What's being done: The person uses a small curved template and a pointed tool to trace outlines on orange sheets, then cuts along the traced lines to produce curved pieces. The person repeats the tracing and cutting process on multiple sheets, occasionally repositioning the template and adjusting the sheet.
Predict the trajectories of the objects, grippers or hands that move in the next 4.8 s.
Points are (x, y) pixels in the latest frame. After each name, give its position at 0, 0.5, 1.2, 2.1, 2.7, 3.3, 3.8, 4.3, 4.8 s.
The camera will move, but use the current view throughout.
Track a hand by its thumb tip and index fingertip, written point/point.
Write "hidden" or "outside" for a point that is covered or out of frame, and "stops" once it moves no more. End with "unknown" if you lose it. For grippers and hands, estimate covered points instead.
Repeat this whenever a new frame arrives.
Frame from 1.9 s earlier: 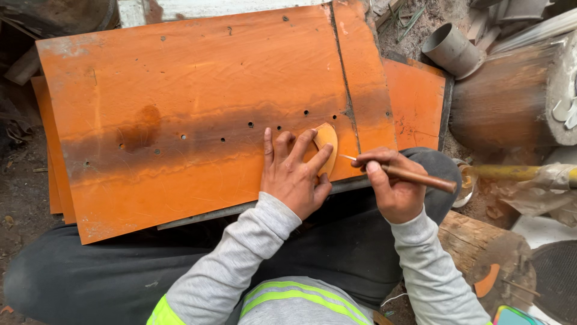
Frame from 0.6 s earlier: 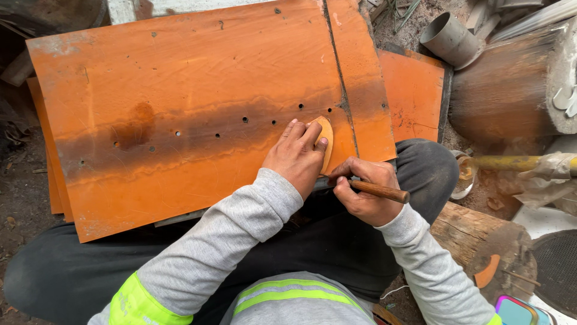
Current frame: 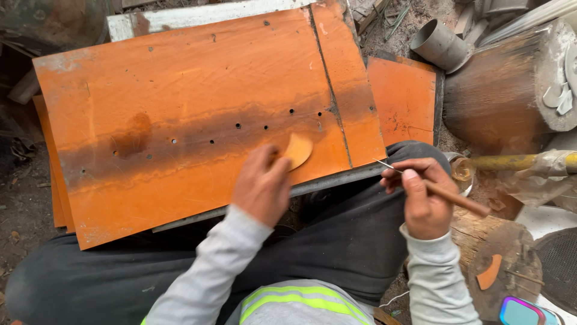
wooden-handled pointed tool: (436, 190) (312, 249) (361, 212) (410, 142) (387, 203) (322, 190) (298, 196) (260, 202) (462, 161)
small curved orange template: (297, 152) (231, 204) (330, 189) (381, 113) (354, 176) (285, 172) (258, 167) (214, 179) (235, 196)
orange sheet with holes and a dark stripe: (212, 120) (212, 120) (212, 120) (92, 247) outside outside (53, 210) (16, 173) (16, 173)
left hand: (284, 176)/(284, 165) (221, 231)/(218, 218) (136, 196)/(116, 182) outside outside outside (50, 274)/(70, 258) (150, 241)/(134, 214) (237, 185)/(245, 182)
right hand: (411, 172)/(400, 167) (292, 235)/(286, 231) (345, 190)/(330, 184) (392, 123)/(387, 116) (366, 186)/(360, 178) (297, 170)/(292, 166) (271, 169)/(269, 165) (232, 190)/(227, 183) (470, 150)/(455, 158)

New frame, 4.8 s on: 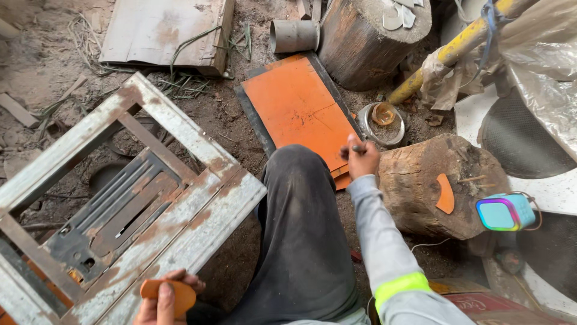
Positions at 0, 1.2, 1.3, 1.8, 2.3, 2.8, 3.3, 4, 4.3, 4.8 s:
wooden-handled pointed tool: (353, 150) (371, 147) (372, 147) (433, 183) (277, 176) (220, 273) (307, 274) (442, 214) (446, 212) (181, 322)
small curved orange template: (169, 294) (156, 308) (155, 312) outside outside (171, 305) (265, 255) (434, 204) stops
small curved orange template: (445, 194) (445, 194) (445, 194) (445, 194) (445, 194) (445, 194) (445, 194) (449, 203) (448, 201) (288, 277)
orange sheet with a speckled center: (299, 113) (331, 128) (333, 121) (293, 108) (146, 235) (154, 202) stops
left hand: (165, 284)/(176, 274) (157, 296)/(169, 289) (154, 305)/(165, 295) outside outside (177, 300)/(178, 289) (252, 291)/(247, 264) (231, 280)/(231, 272) (225, 288)/(223, 278) outside/(99, 299)
right hand: (351, 139)/(349, 150) (352, 155)/(354, 155) (360, 141)/(358, 140) (395, 159)/(386, 134) (245, 176)/(243, 177) (197, 260)/(190, 249) (295, 260)/(294, 252) (440, 210)/(455, 207) (443, 208)/(459, 204) (171, 313)/(161, 299)

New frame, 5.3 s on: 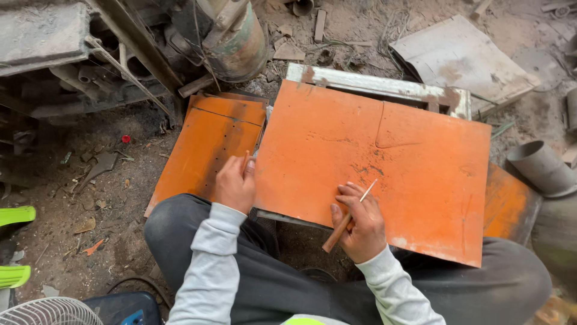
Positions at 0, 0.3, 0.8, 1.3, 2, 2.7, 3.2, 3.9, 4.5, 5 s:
wooden-handled pointed tool: (348, 218) (374, 207) (371, 208) (362, 247) (383, 277) (379, 272) (379, 270) (393, 276) (483, 173) (506, 141)
small curved orange template: (246, 163) (259, 167) (254, 167) (283, 130) (278, 92) (272, 99) (267, 104) (260, 121) (295, 263) (296, 71)
orange sheet with a speckled center: (371, 167) (382, 159) (370, 162) (381, 167) (376, 171) (371, 175) (369, 173) (366, 177) (392, 164) (386, 141)
left hand: (249, 160)/(248, 162) (262, 169)/(259, 171) (265, 165)/(266, 167) (286, 130)/(289, 127) (284, 93)/(289, 89) (288, 120)/(275, 107) (282, 109)/(272, 107) (270, 128)/(257, 127) (297, 262)/(291, 262) (296, 75)/(296, 70)
right hand: (335, 206)/(340, 198) (360, 194)/(362, 188) (366, 199)/(370, 192) (354, 233)/(358, 227) (367, 262)/(373, 252) (370, 258)/(376, 246) (370, 257)/(375, 246) (380, 257)/(382, 246) (492, 168)/(481, 164) (501, 137)/(510, 137)

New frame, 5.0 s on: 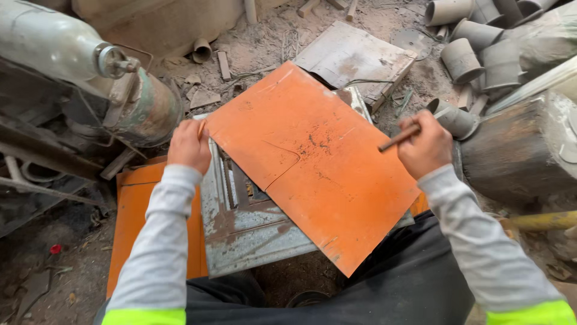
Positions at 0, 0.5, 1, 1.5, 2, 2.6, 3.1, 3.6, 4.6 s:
wooden-handled pointed tool: (406, 135) (428, 180) (382, 123) (341, 257) (351, 246) (294, 193) (284, 200) (265, 205) (265, 205)
small curved orange template: (201, 130) (207, 153) (245, 261) (214, 194) (234, 163) (260, 175) (258, 179) (248, 184) (245, 186)
orange sheet with a speckled center: (314, 162) (315, 170) (332, 204) (333, 198) (353, 189) (351, 180) (348, 187) stops
left hand: (206, 131)/(205, 125) (204, 156)/(200, 157) (249, 268)/(244, 271) (220, 196)/(218, 199) (242, 164)/(236, 172) (236, 171)/(235, 160) (234, 175)/(238, 162) (235, 177)/(239, 166) (234, 177)/(238, 169)
right hand: (401, 132)/(407, 130) (410, 172)/(424, 174) (365, 127)/(376, 121) (326, 243)/(330, 234) (336, 235)/(343, 230) (282, 198)/(282, 183) (271, 200)/(271, 187) (254, 207)/(254, 190) (254, 210)/(248, 191)

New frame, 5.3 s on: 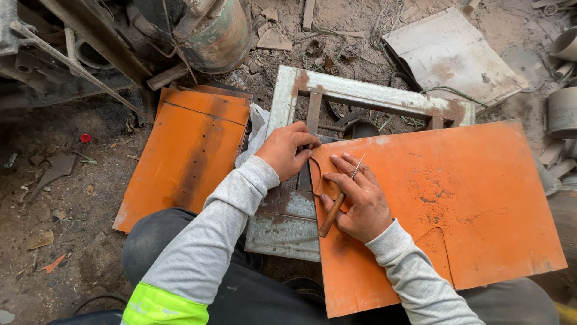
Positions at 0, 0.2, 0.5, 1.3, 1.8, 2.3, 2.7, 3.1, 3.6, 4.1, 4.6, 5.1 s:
wooden-handled pointed tool: (340, 199) (340, 199) (339, 200) (340, 200) (340, 200) (340, 200) (340, 202) (340, 201) (340, 202) (340, 202) (340, 199) (374, 146)
left hand: (309, 151)/(317, 144) (306, 146)/(316, 139) (309, 155)/(315, 146) (310, 150)/(315, 144) (310, 150)/(315, 144) (306, 145)/(314, 142) (307, 151)/(316, 139) (313, 149)/(317, 146) (314, 149)/(317, 146) (309, 146)/(314, 141) (319, 191)/(323, 167) (323, 194)/(318, 164)
right hand: (324, 198)/(327, 176) (324, 198)/(327, 177) (324, 198)/(326, 177) (324, 199)/(326, 178) (324, 199)/(326, 178) (325, 199)/(327, 178) (325, 200)/(327, 179) (325, 201)/(326, 180) (325, 201)/(327, 180) (326, 201)/(327, 181) (328, 198)/(328, 177) (351, 138)/(344, 137)

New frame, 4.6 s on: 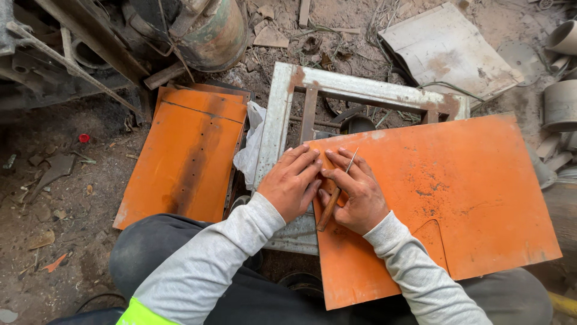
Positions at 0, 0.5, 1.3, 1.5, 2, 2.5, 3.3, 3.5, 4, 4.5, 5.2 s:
wooden-handled pointed tool: (335, 192) (368, 138) (356, 140) (355, 141) (350, 148) (367, 186) (365, 225) (363, 228) (354, 223) (352, 216) (388, 181)
small curved orange template: (320, 165) (322, 169) (323, 164) (322, 165) (322, 167) (319, 169) (320, 172) (320, 172) (321, 174) (321, 173) (307, 163)
left hand: (315, 184)/(318, 161) (319, 187)/(313, 158) (319, 189)/(314, 160) (319, 190)/(314, 160) (319, 192)/(314, 161) (316, 191)/(312, 161) (317, 192)/(312, 163) (317, 193)/(312, 163) (312, 181)/(312, 177) (304, 184)/(313, 175) (325, 190)/(321, 167)
right hand: (323, 191)/(323, 171) (345, 131)/(338, 130) (332, 135)/(323, 137) (331, 136)/(322, 138) (326, 137)/(321, 140) (345, 171)/(337, 172) (346, 203)/(336, 201) (345, 206)/(335, 205) (333, 205)/(324, 202) (330, 200)/(324, 198) (359, 172)/(352, 170)

